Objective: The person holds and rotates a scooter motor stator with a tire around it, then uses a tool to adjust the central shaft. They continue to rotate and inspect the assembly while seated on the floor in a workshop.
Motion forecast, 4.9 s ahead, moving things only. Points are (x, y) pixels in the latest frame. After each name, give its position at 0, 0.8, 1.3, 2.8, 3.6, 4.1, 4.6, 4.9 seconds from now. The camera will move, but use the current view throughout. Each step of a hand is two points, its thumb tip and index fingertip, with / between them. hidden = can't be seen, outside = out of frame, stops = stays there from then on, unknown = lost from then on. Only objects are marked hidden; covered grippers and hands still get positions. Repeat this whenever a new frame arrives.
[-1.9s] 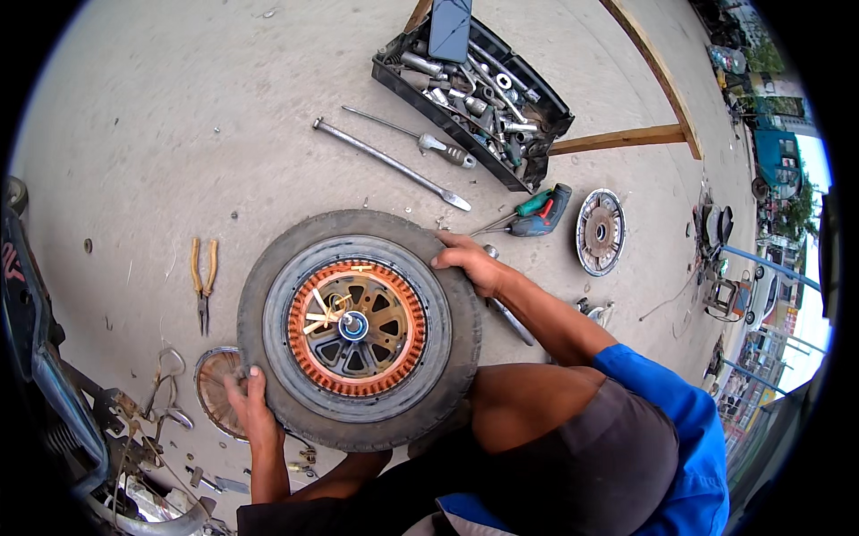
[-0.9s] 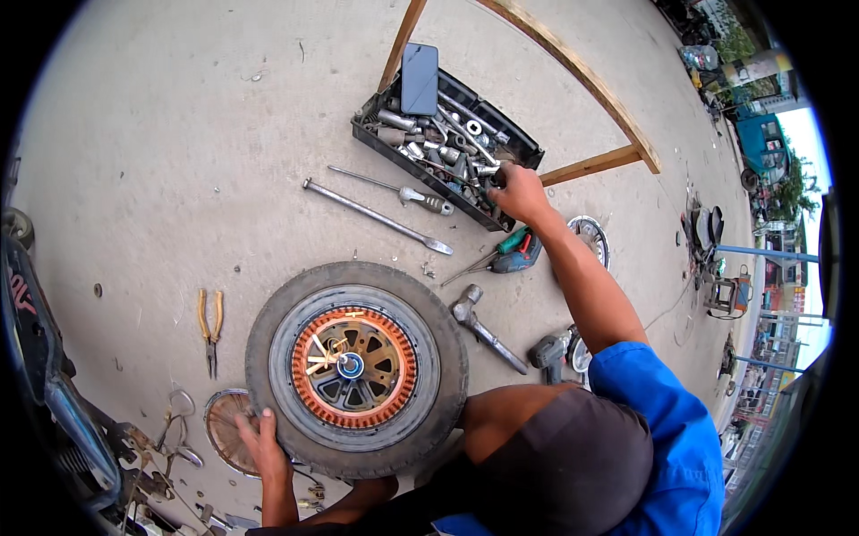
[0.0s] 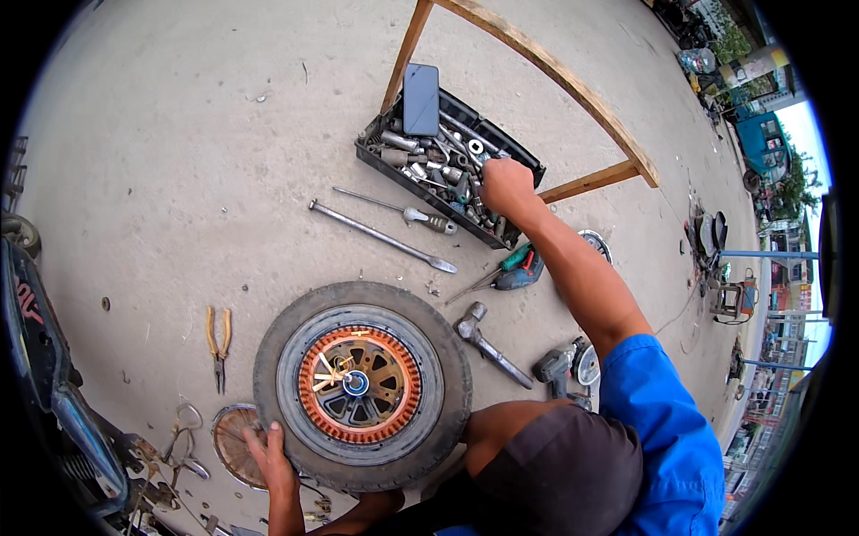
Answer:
ribbed steel rod tool: hidden hidden hidden (478, 249) (446, 449) (429, 461) hidden hidden
left hand: (270, 426)/(252, 419) (271, 425)/(258, 415) (270, 424)/(256, 414) (276, 425)/(262, 417) (362, 459)/(359, 446) (384, 462)/(379, 457) (360, 448)/(354, 443) (325, 436)/(320, 439)
right hand: (488, 188)/(487, 185) (445, 171)/(434, 170) (447, 163)/(444, 159) (428, 221)/(440, 229) (396, 454)/(413, 438) (382, 469)/(395, 444) (396, 417)/(408, 424) (425, 344)/(421, 334)

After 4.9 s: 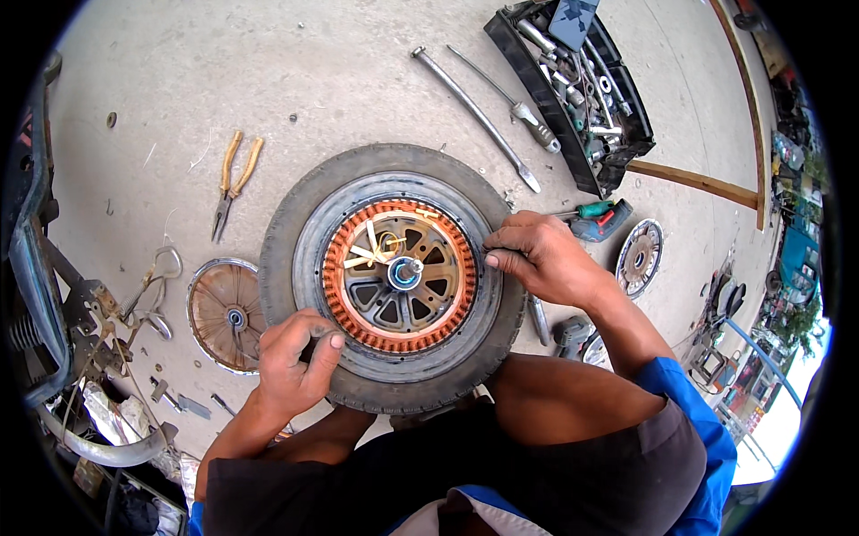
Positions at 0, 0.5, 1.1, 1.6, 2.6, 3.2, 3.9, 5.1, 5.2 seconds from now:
right hand: (494, 261)/(492, 248) (481, 252)/(477, 240) (477, 249)/(476, 237) (474, 252)/(480, 243) (475, 246)/(480, 232) (474, 247)/(476, 231) (479, 233)/(482, 223) (472, 350)/(456, 336) (494, 274)/(487, 264)

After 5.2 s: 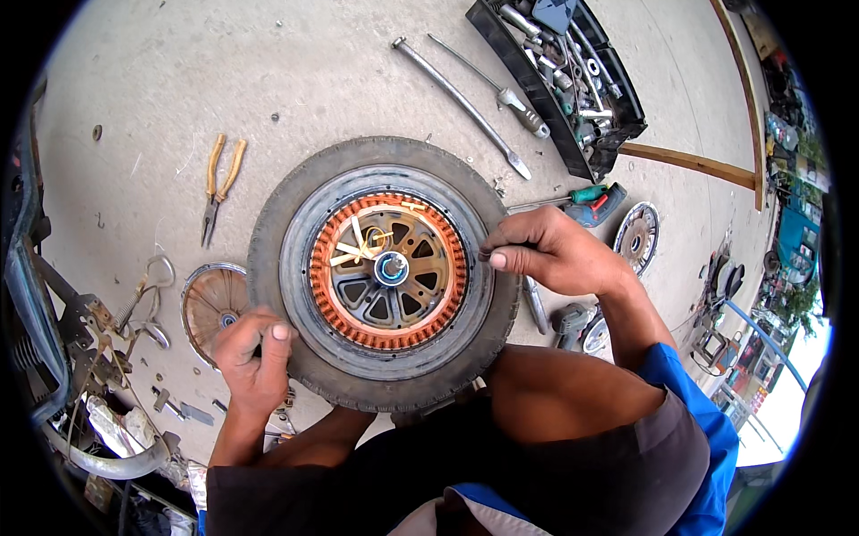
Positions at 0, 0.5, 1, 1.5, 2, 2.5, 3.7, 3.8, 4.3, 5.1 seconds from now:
left hand: (285, 327)/(287, 334) (258, 298)/(252, 291) (267, 299)/(260, 293) (267, 298)/(260, 294) (266, 298)/(259, 291) (269, 295)/(262, 290) (239, 295)/(244, 294) (237, 295)/(245, 295) (250, 287)/(248, 280) (268, 274)/(279, 268)
right hand: (491, 264)/(484, 254) (485, 270)/(483, 261) (480, 260)/(478, 250) (483, 265)/(480, 253) (482, 287)/(478, 276) (476, 311)/(470, 299) (515, 189)/(512, 210) (521, 182)/(516, 201) (530, 174)/(530, 196) (507, 176)/(516, 185)

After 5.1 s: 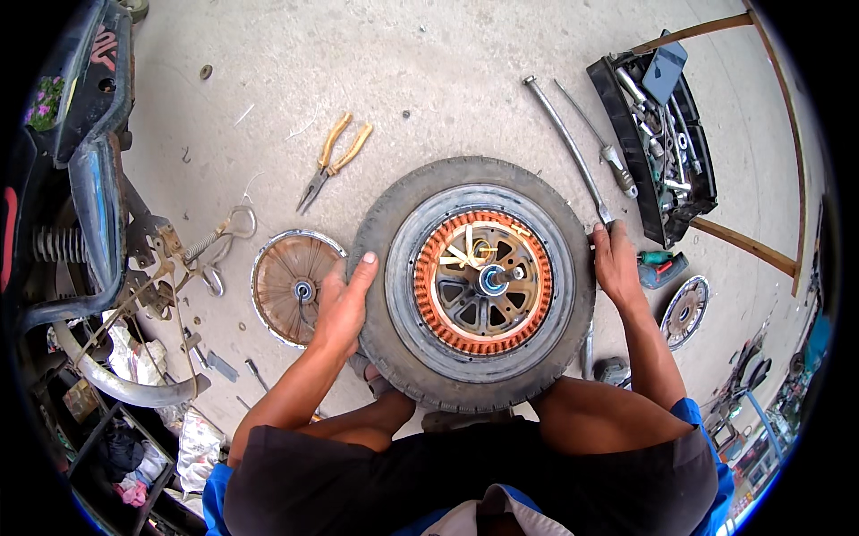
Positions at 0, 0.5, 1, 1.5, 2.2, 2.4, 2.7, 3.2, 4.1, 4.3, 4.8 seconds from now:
left hand: (370, 254)/(373, 252) (357, 244)/(339, 220) (386, 233)/(388, 233) (338, 237)/(339, 224) (356, 243)/(352, 233) stops
right hand: (599, 223)/(602, 234) (526, 179)/(519, 182) (424, 225)/(410, 213) (479, 217)/(470, 204) (468, 220)/(460, 208) (467, 220)/(459, 209) (472, 223)/(463, 210) (459, 208)/(454, 197) (472, 219)/(463, 209) stops

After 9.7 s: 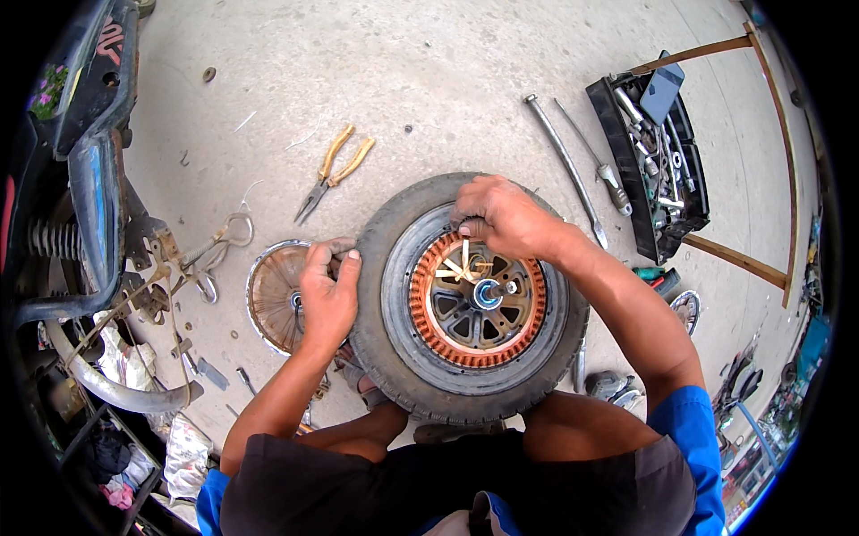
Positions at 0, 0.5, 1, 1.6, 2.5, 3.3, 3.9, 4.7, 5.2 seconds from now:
left hand: (354, 255)/(352, 246) (396, 243)/(394, 226) (426, 236)/(429, 217) (433, 231)/(438, 213) (438, 206)/(437, 198) (325, 236)/(322, 246) (370, 246)/(364, 226) (448, 218)/(449, 209) (367, 218)/(351, 209)
right hand: (466, 231)/(459, 222) (461, 231)/(455, 223) (466, 231)/(458, 222) (465, 230)/(457, 219) (459, 201)/(454, 201) (608, 202)/(609, 209) (615, 251)/(616, 250) (600, 265)/(602, 260) (589, 253)/(585, 268)

